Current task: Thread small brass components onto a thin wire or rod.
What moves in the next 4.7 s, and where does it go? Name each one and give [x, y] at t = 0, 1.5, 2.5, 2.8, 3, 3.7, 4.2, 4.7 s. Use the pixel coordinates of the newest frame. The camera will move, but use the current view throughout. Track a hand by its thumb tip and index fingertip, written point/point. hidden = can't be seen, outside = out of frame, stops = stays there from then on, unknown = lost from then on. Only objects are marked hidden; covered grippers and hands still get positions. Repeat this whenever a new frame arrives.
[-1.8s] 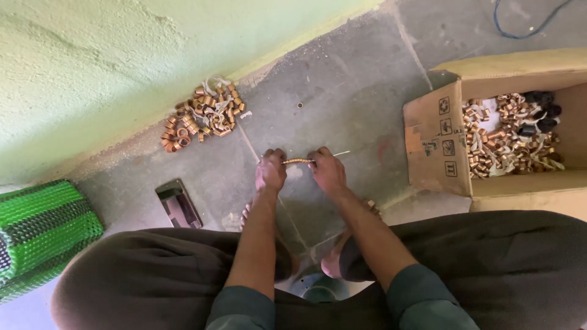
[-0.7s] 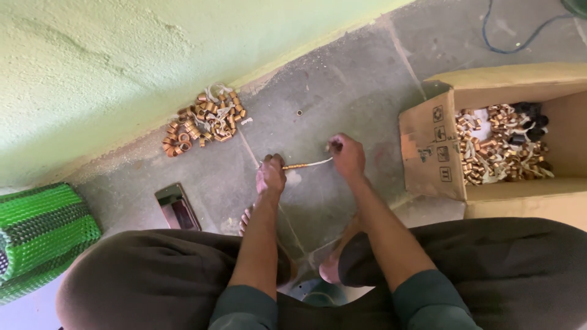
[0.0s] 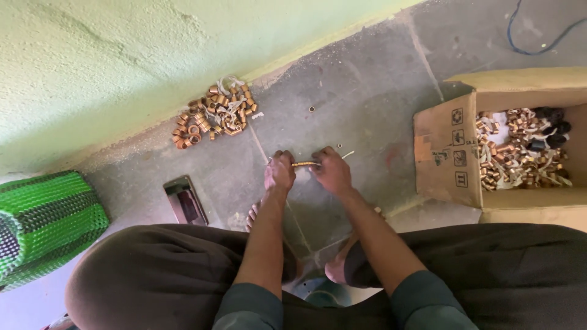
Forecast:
small brass bushing: [315, 164] [348, 152] [346, 146] stops
small brass bushing: hidden hidden [384, 159] [358, 149] [353, 149] stops
small brass bushing: hidden hidden hidden hidden hidden [311, 165] [377, 160] [364, 145]
right hand: [313, 167]/[313, 157] [344, 155]/[347, 145] [380, 160]/[384, 159] [357, 149]/[359, 145] [353, 151]/[354, 147] [310, 170]/[311, 163] [369, 160]/[373, 158] [360, 143]/[363, 140]

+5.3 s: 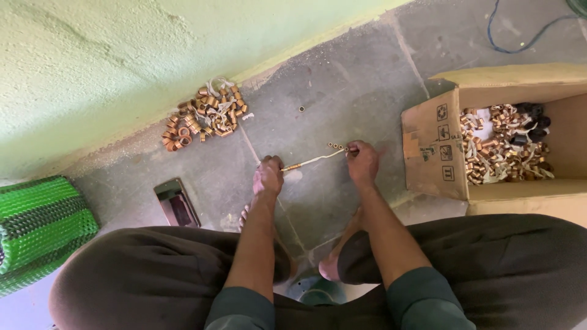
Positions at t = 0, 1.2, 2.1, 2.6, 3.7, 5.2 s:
white string with brass bushings: [307, 162] [304, 161] [297, 167] [296, 169] [303, 160] [304, 156]
small brass bushing: hidden [365, 157] [348, 154] stops
small brass bushing: hidden hidden [299, 167] [300, 170] [355, 158] hidden
right hand: [347, 152]/[349, 146] [361, 154]/[364, 151] [298, 172]/[297, 164] [299, 174]/[298, 169] [351, 160]/[355, 155] [334, 139]/[341, 136]

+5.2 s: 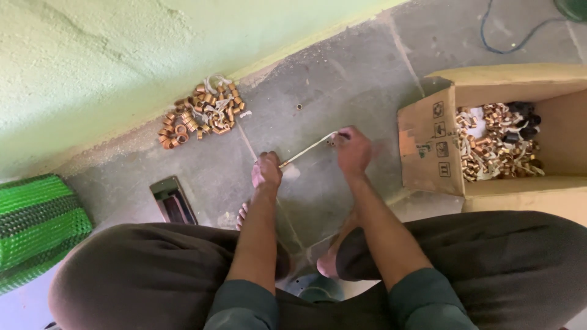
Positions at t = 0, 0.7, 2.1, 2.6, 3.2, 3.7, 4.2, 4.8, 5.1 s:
small brass bushing: [338, 134] [355, 159] hidden [354, 158] stops
small brass bushing: hidden hidden [353, 137] [366, 154] [352, 156] [359, 158] stops
small brass bushing: hidden hidden hidden hidden hidden [287, 164] [339, 141] [364, 156] [363, 157]
right hand: [332, 135]/[339, 132] [347, 160]/[357, 156] [349, 137]/[352, 133] [363, 151]/[366, 149] [347, 154]/[351, 149] [290, 167]/[287, 161] [335, 141]/[338, 137] [362, 155]/[366, 151] [359, 158]/[363, 152]

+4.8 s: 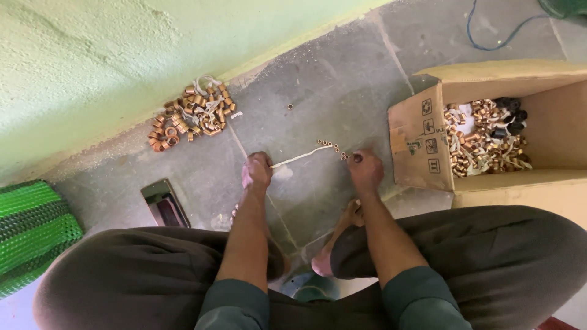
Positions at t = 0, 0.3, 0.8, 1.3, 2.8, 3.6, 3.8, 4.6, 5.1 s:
white string with brass bushings: [297, 158] [297, 158] [310, 155] [305, 158] [288, 153] [329, 160] stops
small brass bushing: hidden hidden hidden [275, 168] [331, 163] [313, 116] [330, 142] [368, 191] [369, 194]
left hand: [268, 167]/[270, 164] [269, 167]/[270, 164] [272, 168]/[272, 164] [272, 169]/[271, 160] [261, 160]/[262, 152] [319, 149]/[317, 133] [316, 151]/[320, 138] [348, 197]/[365, 182] [364, 209]/[371, 189]
right hand: [351, 156]/[355, 152] [349, 159]/[353, 153] [284, 169]/[279, 158] [285, 170]/[279, 166] [329, 160]/[332, 157] [313, 117]/[313, 106] [331, 153]/[330, 137] [369, 202]/[375, 185] [370, 196]/[383, 184]

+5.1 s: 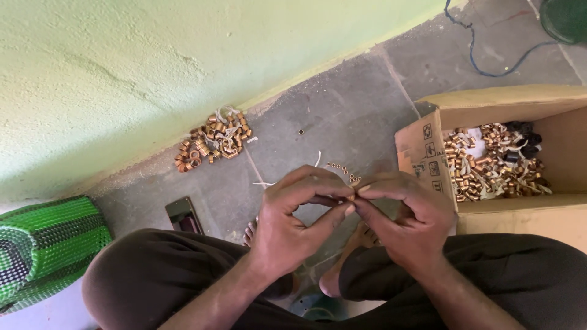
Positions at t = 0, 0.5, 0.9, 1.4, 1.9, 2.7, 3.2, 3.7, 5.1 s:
right hand: [356, 201]/[365, 190] [361, 202]/[377, 182] [361, 208]/[373, 185] [361, 207]/[374, 183] [363, 206]/[375, 178] [361, 208]/[370, 178] [360, 205]/[374, 175] [358, 208]/[370, 176] [357, 202]/[382, 175]

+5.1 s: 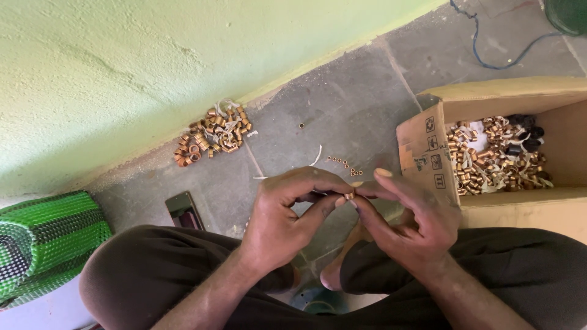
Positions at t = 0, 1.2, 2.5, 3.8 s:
left hand: [339, 201]/[347, 190] [343, 203]/[346, 187] [331, 171]/[332, 164] [320, 203]/[329, 192]
right hand: [358, 200]/[383, 172] [358, 201]/[363, 183] [311, 195]/[313, 190] [355, 206]/[359, 189]

